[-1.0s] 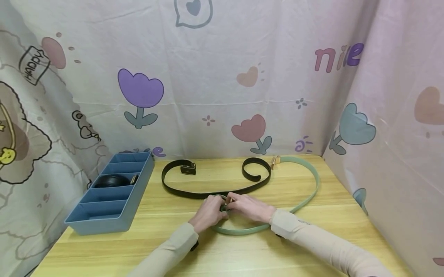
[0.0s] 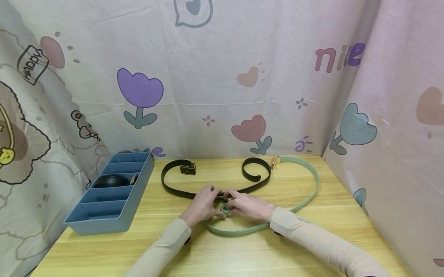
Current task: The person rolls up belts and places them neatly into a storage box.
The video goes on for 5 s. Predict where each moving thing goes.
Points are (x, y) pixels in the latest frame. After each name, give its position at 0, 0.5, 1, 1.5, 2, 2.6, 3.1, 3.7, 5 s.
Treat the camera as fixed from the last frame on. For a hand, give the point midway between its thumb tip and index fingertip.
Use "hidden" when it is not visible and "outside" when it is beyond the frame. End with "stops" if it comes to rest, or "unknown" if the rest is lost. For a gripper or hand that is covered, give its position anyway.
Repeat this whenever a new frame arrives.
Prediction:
light green belt with gold buckle: (294, 209) (262, 241) (262, 243) (266, 250) (281, 256) (303, 211) (303, 208) (300, 206) (295, 196)
left hand: (220, 208) (221, 211) (215, 210) (219, 215) (215, 216) (214, 219) (217, 216) (220, 222) (222, 222)

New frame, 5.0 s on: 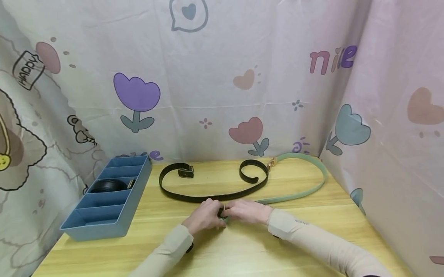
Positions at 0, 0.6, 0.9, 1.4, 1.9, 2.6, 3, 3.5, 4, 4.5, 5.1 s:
light green belt with gold buckle: (293, 197) (288, 196) (288, 196) (286, 197) (284, 196) (282, 194) (280, 192) (279, 192) (279, 195) stops

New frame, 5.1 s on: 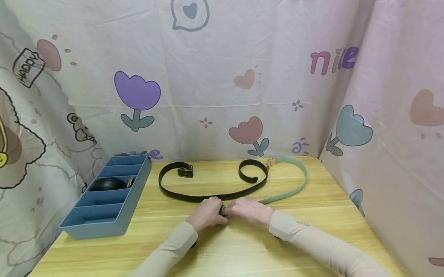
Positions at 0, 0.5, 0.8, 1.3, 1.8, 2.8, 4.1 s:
light green belt with gold buckle: (279, 197) (279, 198) (279, 198) (279, 205) (277, 203) (278, 207) (230, 215)

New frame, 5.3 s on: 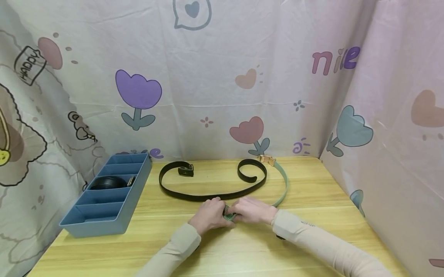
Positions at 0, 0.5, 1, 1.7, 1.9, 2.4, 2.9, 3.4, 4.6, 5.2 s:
light green belt with gold buckle: (230, 215) (238, 218) (240, 217) (241, 217) (241, 217) (235, 219) (229, 218) (229, 217) stops
right hand: (225, 223) (245, 195) (277, 176) (296, 182) (293, 182) (247, 202) (223, 223) (223, 223) (225, 220) (225, 219)

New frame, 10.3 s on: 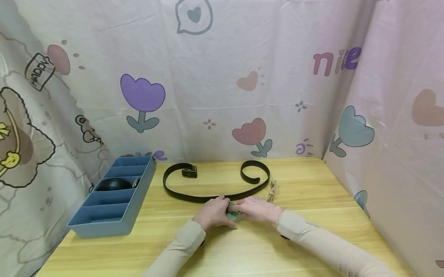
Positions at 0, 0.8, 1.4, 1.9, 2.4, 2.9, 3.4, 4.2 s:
right hand: (228, 219) (229, 217) (229, 217) (228, 218) (230, 218) (228, 219) (229, 219) (237, 214)

